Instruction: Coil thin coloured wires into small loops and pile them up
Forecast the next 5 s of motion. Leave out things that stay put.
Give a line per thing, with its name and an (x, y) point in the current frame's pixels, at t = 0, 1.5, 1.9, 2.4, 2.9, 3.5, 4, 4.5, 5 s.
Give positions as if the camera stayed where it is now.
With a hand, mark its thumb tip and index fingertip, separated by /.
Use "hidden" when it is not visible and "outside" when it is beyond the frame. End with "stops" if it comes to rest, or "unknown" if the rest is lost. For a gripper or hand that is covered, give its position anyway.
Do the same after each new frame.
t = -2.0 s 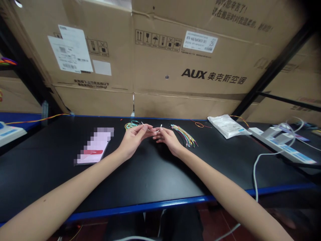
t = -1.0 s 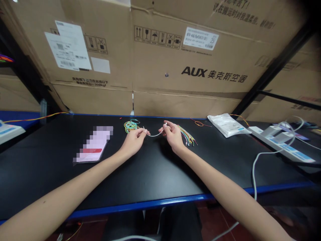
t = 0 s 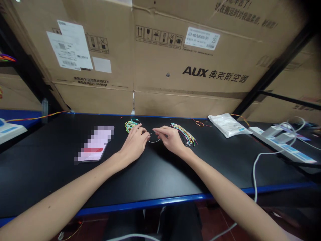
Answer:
right hand: (158, 132)/(151, 132) (161, 141)/(156, 144) (157, 137)/(153, 141) (160, 138)/(155, 142) (158, 139)/(153, 140) (153, 142)/(151, 140) (158, 139)/(155, 142) (155, 139)/(153, 140) (156, 134)/(154, 135)

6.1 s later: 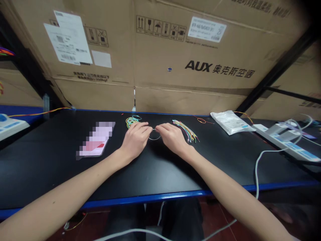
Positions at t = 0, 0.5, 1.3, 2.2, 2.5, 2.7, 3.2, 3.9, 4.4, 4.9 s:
left hand: (149, 132)/(154, 132) (153, 133)/(155, 137) (151, 131)/(153, 137) (152, 132)/(155, 135) (152, 133)/(155, 134) (150, 133)/(152, 134) (153, 133)/(153, 140) (153, 132)/(152, 141) (151, 135)/(152, 138) (151, 134)/(151, 137)

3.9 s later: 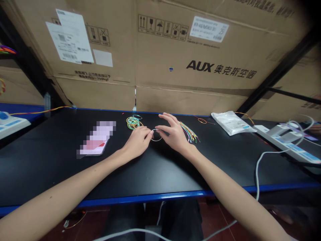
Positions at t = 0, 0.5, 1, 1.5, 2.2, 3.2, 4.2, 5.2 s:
left hand: (153, 132)/(153, 140) (152, 134)/(152, 138) (151, 134)/(151, 137) (151, 134)/(151, 135) (151, 132)/(153, 126) (152, 135)/(153, 137) (151, 133)/(152, 134) (152, 134)/(153, 138)

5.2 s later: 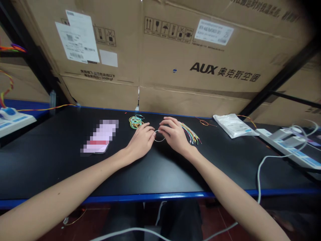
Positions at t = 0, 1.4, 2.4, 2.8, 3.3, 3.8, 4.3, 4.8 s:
left hand: (154, 134)/(156, 138) (153, 134)/(154, 138) (154, 134)/(155, 138) (155, 135)/(156, 137) (154, 134)/(156, 137) (157, 136)/(157, 136) (158, 138)/(158, 129) (160, 139)/(159, 129)

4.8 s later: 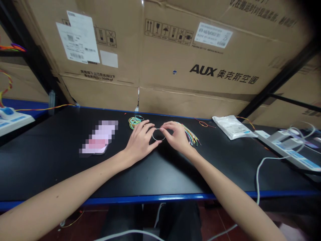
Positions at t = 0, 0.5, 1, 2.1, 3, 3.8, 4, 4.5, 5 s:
thin white wire: (159, 135) (159, 136) (159, 135) (158, 134) (158, 134) (159, 136) (159, 135) (160, 132) (166, 128)
right hand: (161, 129)/(159, 130) (161, 131)/(159, 131) (162, 130)/(158, 132) (162, 129)/(160, 126) (162, 130)/(158, 130) (161, 130)/(157, 133) (160, 130)/(158, 131) (161, 126)/(157, 129) (168, 121)/(162, 122)

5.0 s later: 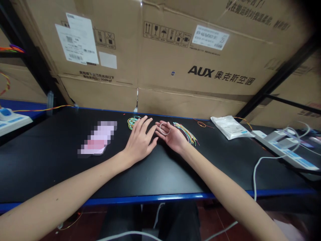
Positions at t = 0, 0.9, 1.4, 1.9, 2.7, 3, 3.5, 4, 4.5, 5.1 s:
thin white wire: (165, 129) (168, 130) (165, 132) (166, 132) (170, 130) (165, 128) (153, 138) (149, 134) (144, 131) (142, 129)
left hand: (155, 138)/(158, 126) (157, 145)/(156, 137) (157, 146)/(157, 138) (156, 147)/(156, 139) (157, 142)/(157, 139) (146, 125)/(156, 131) (146, 125)/(157, 133) (144, 126)/(151, 129) (142, 123)/(148, 125) (141, 124)/(148, 124)
right hand: (167, 122)/(161, 123) (174, 119)/(161, 121) (175, 119)/(159, 120) (175, 120)/(160, 120) (171, 123)/(168, 117) (160, 130)/(162, 114) (161, 130)/(159, 118) (160, 136)/(153, 133) (157, 139)/(153, 135) (158, 139)/(153, 134)

